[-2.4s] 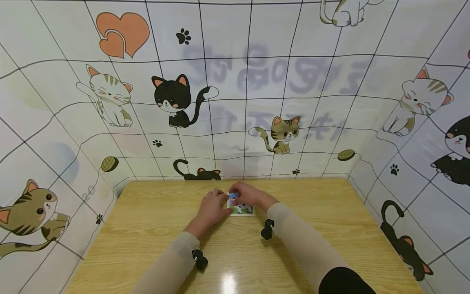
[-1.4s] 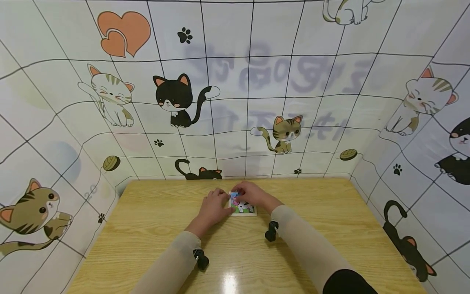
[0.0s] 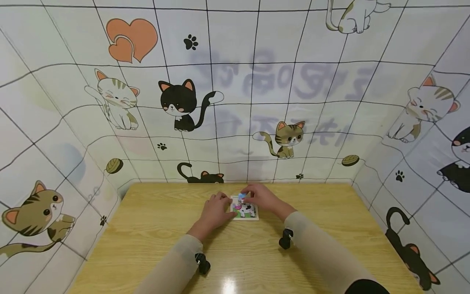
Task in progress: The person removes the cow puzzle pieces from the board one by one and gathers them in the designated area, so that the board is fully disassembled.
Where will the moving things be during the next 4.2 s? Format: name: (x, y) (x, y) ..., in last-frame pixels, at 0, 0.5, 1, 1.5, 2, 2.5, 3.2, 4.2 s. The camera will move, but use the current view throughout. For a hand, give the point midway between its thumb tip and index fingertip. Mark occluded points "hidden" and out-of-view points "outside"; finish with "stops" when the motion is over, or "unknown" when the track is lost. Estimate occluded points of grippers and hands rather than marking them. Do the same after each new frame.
blue and pink corner puzzle piece: (242, 197) (253, 195) (263, 196) (268, 194) (272, 196) (272, 197) stops
right hand: (244, 198) (256, 196) (266, 198) (271, 195) (275, 196) (275, 198) (276, 200) (271, 197)

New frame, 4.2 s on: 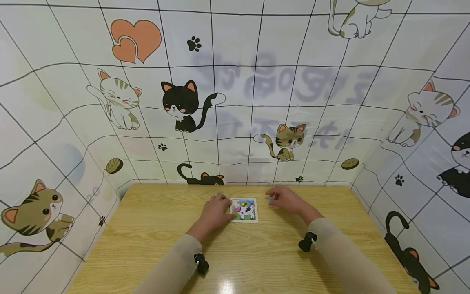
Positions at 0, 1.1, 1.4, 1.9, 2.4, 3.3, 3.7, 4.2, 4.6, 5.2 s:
right hand: (270, 199) (244, 203) (241, 205) (241, 206) (242, 206) (242, 205) stops

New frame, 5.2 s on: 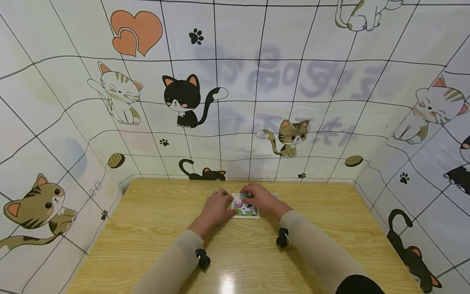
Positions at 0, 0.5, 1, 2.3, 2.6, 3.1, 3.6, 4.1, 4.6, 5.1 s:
blue, yellow and green edge puzzle piece: (247, 196) (246, 195) (246, 193) (274, 193) (280, 191) (285, 191) (287, 193) (287, 197) stops
right hand: (244, 198) (243, 197) (244, 195) (273, 195) (280, 194) (285, 193) (286, 194) (285, 198) stops

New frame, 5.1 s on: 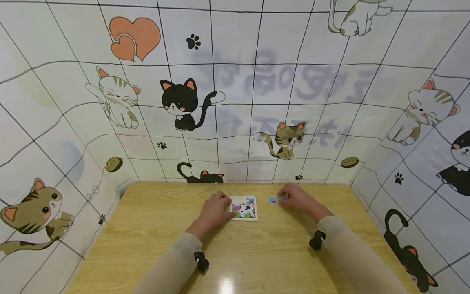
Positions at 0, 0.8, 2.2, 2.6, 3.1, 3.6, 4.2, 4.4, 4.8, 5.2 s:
right hand: (281, 199) (257, 200) (250, 203) (250, 203) (250, 203) (250, 203) (250, 203) (250, 203) (250, 201) (255, 199)

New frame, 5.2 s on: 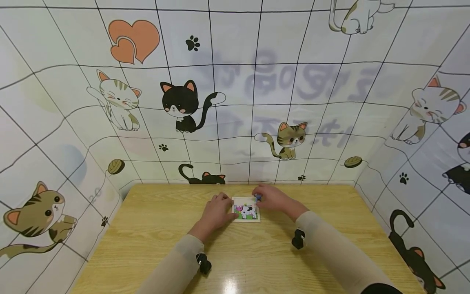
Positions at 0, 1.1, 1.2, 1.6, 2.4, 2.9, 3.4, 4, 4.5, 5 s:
blue corner puzzle piece: (258, 198) (282, 193) (284, 193) (291, 193) (300, 196) (300, 198) (299, 200) (299, 201) (298, 200) hidden
right hand: (257, 200) (281, 196) (283, 196) (291, 196) (301, 200) (300, 201) (299, 203) (299, 203) (295, 200) (273, 201)

